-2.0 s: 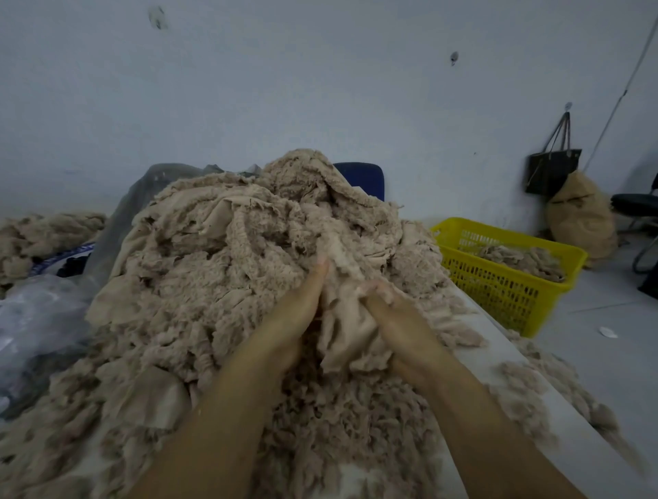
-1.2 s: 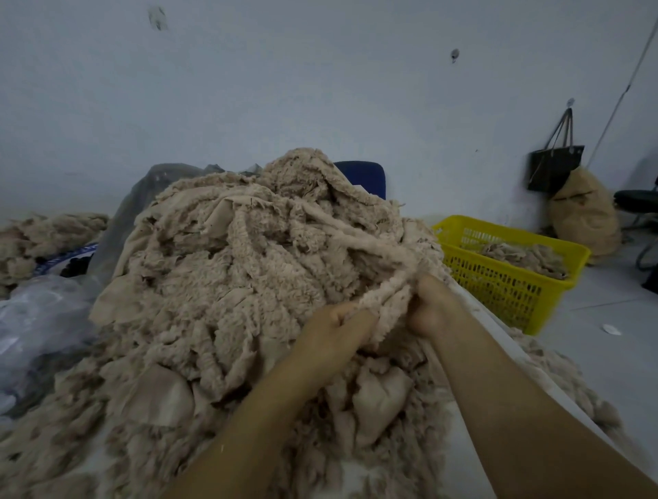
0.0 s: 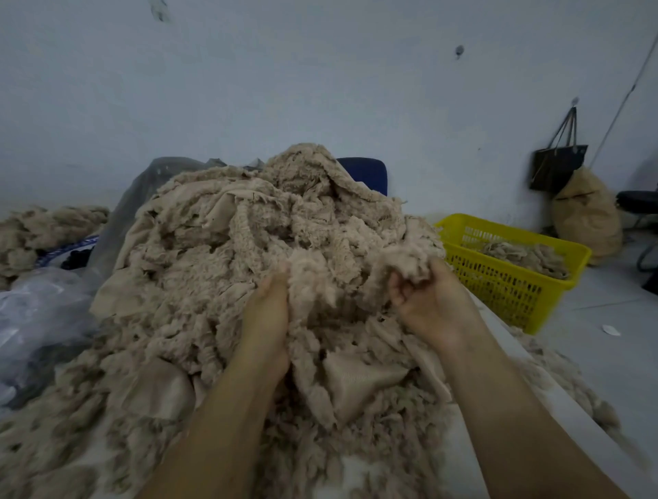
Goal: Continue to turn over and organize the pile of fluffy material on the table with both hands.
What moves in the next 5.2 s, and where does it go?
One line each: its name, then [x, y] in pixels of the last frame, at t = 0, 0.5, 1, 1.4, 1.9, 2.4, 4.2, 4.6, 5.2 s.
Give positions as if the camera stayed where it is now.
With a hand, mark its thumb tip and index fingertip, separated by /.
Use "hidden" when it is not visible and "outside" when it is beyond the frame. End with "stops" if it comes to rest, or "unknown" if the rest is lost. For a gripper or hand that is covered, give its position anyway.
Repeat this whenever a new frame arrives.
beige plush fabric piece: [324, 334] [349, 344] [339, 334] [325, 320] [319, 321] [299, 293] [297, 259] [351, 314] [514, 282]
left hand: [290, 267]/[312, 266] [345, 259]/[375, 294] [325, 259]/[337, 265] [294, 265]/[301, 263] [261, 273]/[258, 266] [278, 245]/[293, 250] unknown
right hand: [420, 252]/[405, 251] [367, 278]/[369, 290] [355, 285]/[362, 320] [383, 275]/[381, 279] [394, 261]/[389, 285] [375, 258]/[368, 290] [356, 302]/[346, 314] [346, 274]/[330, 281] [428, 273]/[415, 281]

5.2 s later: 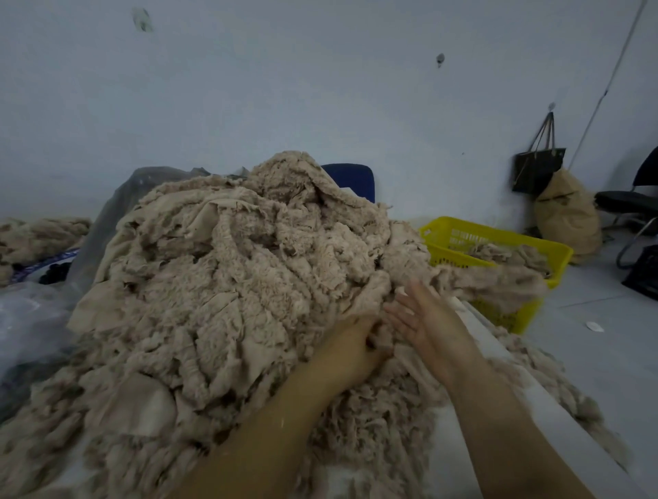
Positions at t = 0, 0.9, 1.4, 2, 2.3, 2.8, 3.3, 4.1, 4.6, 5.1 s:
beige plush fabric piece: [368, 303] [298, 292] [308, 289] [324, 301] [386, 285] [377, 287] [362, 279] [322, 267] [300, 278] [272, 277]
left hand: [389, 342]/[384, 324] [251, 240]/[266, 245] [237, 237]/[252, 237] [310, 234]/[337, 254] [267, 239]/[280, 279] [363, 287]/[340, 315] [311, 268]/[304, 297] [304, 227]/[327, 238] [277, 243]/[296, 259] [236, 219]/[255, 221]
right hand: [409, 277]/[398, 285] [377, 283]/[385, 292] [384, 310]/[381, 285] [335, 261]/[334, 291] [421, 247]/[398, 248] [407, 237]/[383, 245] [407, 239]/[388, 261] [338, 285]/[344, 303] [358, 275]/[350, 287] [314, 338]/[327, 343]

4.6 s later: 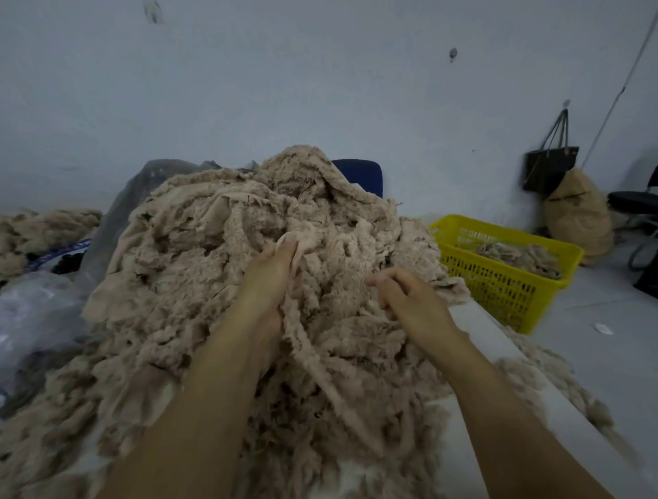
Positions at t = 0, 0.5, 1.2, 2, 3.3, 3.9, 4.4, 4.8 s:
beige plush fabric piece: [314, 273] [286, 271] [340, 295] [322, 287] [347, 285] [505, 312] hidden hidden
beige plush fabric piece: hidden hidden hidden hidden hidden [334, 317] [324, 285] [320, 283]
left hand: [290, 237]/[309, 253] [250, 212]/[268, 214] [314, 261]/[319, 257] [313, 264]/[310, 267] [347, 239]/[371, 278] [327, 290]/[325, 307] [270, 238]/[275, 261] [256, 231]/[275, 236]
right hand: [372, 271]/[363, 283] [326, 333]/[339, 338] [399, 271]/[389, 298] [359, 272]/[353, 305] [337, 281]/[329, 289] [335, 304]/[335, 291] [390, 309]/[391, 293] [409, 301]/[407, 304]

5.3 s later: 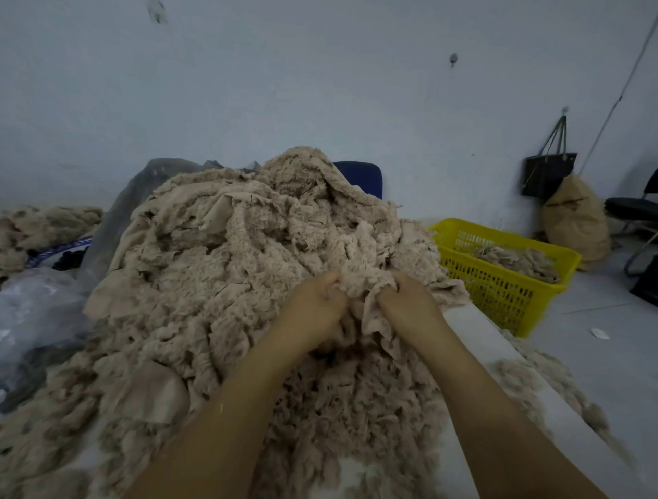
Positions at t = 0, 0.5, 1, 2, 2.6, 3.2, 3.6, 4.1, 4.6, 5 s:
beige plush fabric piece: [362, 303] [338, 303] [305, 307] [326, 339] [326, 315] [274, 295] [290, 284] [325, 295] [314, 290] [327, 301]
left hand: [339, 291]/[349, 299] [304, 282]/[309, 292] [300, 262]/[315, 274] [326, 269]/[349, 289] [321, 266]/[318, 282] [254, 245]/[272, 247] [234, 249]/[248, 251] [240, 255]/[260, 259] [214, 260]/[238, 256] [202, 272]/[227, 261]
right hand: [378, 283]/[367, 285] [414, 286]/[414, 301] [378, 311]/[386, 292] [327, 285]/[330, 289] [368, 268]/[378, 303] [355, 298]/[363, 303] [373, 278]/[368, 305] [419, 257]/[402, 268] [447, 276]/[452, 308] [463, 296]/[461, 317]

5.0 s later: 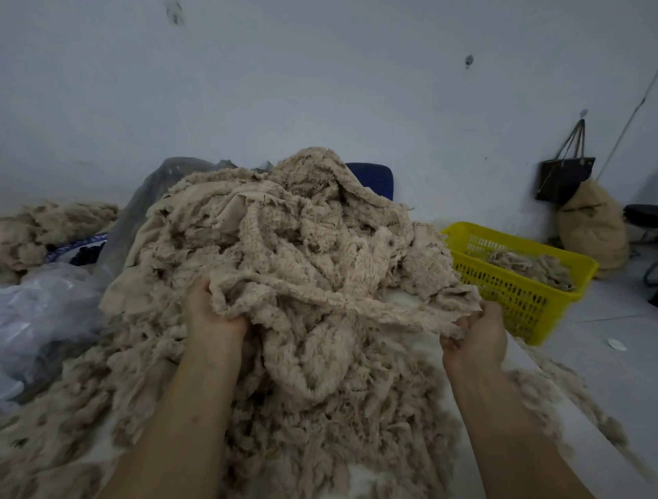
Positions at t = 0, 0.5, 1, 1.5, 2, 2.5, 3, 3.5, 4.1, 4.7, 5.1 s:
beige plush fabric piece: [339, 303] [386, 308] [320, 263] [331, 308] [285, 266] [361, 276] [385, 290] [374, 280] [543, 336] hidden hidden
beige plush fabric piece: hidden hidden hidden hidden hidden hidden hidden hidden [357, 339] [331, 285] [312, 284]
left hand: [215, 271]/[240, 260] [389, 317]/[392, 299] [297, 210]/[315, 208] [323, 259]/[328, 283] [228, 205]/[256, 209] [328, 237]/[353, 233] [387, 272]/[384, 286] [358, 244]/[372, 258] [360, 299]/[362, 319] [325, 253]/[356, 265] [286, 247]/[279, 262]
right hand: [478, 302]/[476, 324] [407, 247]/[414, 283] [321, 298]/[323, 316] [391, 270]/[378, 271] [433, 310]/[428, 303] [356, 279]/[354, 292] [426, 253]/[419, 299] [403, 265]/[389, 275] [376, 320]/[371, 320] [327, 303]/[348, 326] [352, 319]/[377, 357]

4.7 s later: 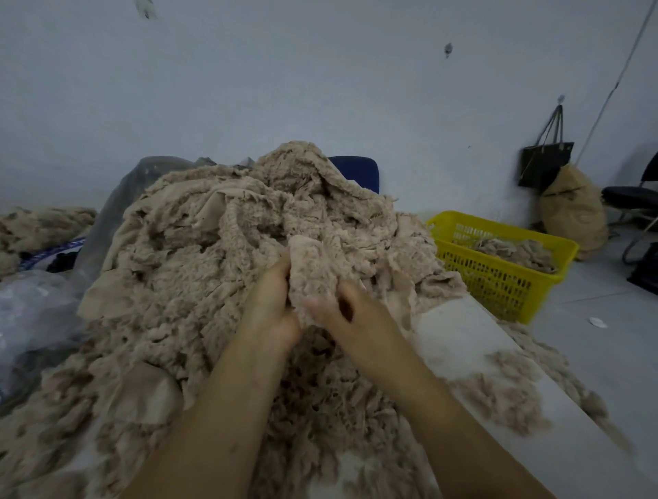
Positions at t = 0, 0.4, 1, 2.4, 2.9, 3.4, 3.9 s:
beige plush fabric piece: [311, 278] [292, 278] [314, 293] [348, 300] [276, 284] [466, 247] [522, 333]
left hand: [305, 246]/[336, 256] [266, 242]/[258, 258] [263, 233]/[259, 243] [343, 268]/[349, 256] [245, 222]/[266, 229] [357, 282]/[364, 273] [318, 260]/[331, 267]
right hand: [307, 296]/[330, 318] [333, 311]/[361, 347] [401, 292]/[394, 274] [359, 258]/[348, 288] [450, 251]/[441, 287] [453, 245]/[440, 246] [390, 288]/[402, 299]

